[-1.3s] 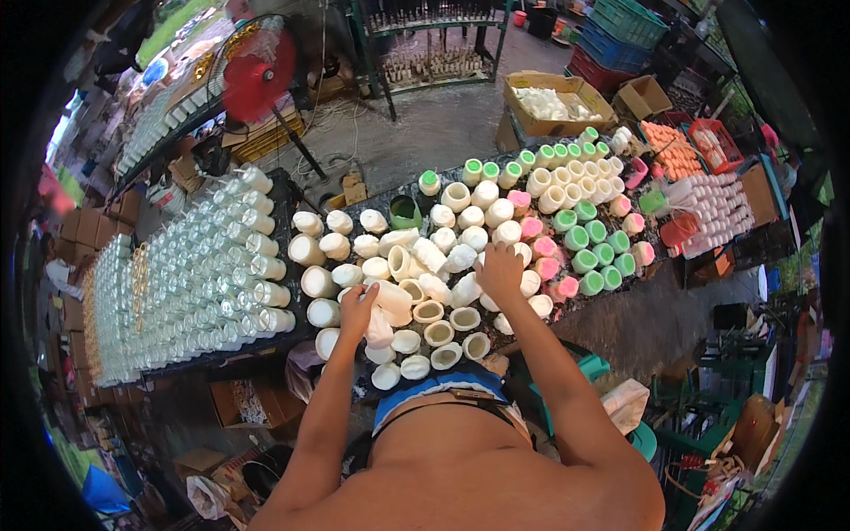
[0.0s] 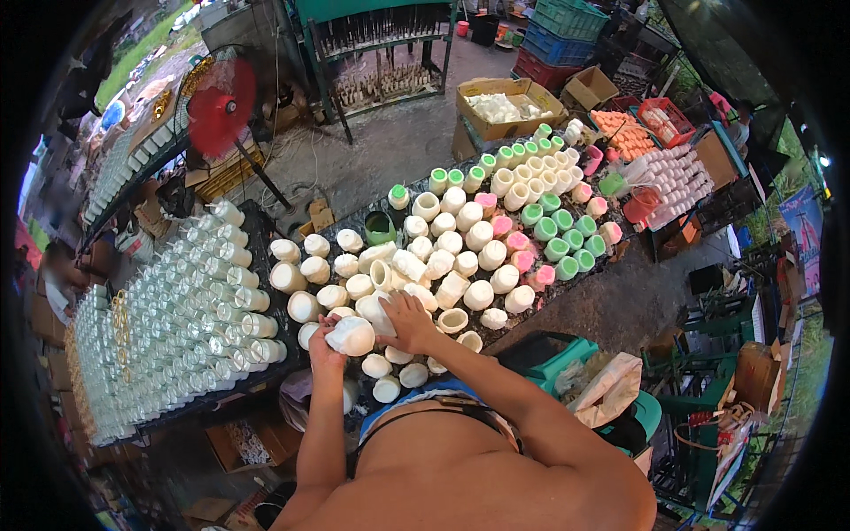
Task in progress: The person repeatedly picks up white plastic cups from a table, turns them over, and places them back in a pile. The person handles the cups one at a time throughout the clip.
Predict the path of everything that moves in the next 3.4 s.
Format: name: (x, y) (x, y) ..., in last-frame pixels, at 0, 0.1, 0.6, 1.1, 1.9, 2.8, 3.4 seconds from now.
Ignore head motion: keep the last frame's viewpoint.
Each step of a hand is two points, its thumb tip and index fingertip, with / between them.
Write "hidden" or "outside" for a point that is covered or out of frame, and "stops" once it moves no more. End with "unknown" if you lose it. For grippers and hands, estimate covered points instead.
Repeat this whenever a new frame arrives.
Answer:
white plastic cup: (351, 336) (355, 337) (369, 338) (379, 352) (373, 302) (432, 282) (463, 264)
left hand: (332, 328)/(323, 313) (338, 328)/(332, 314) (351, 320)/(368, 315) (363, 349)/(379, 339) (365, 297)/(359, 295) (422, 289)/(430, 267) (442, 317)/(450, 294)
right hand: (385, 333)/(383, 296) (381, 330)/(379, 296) (368, 338)/(373, 313) (376, 360)/(370, 324) (382, 320)/(385, 293) (438, 298)/(440, 284) (463, 271)/(468, 256)

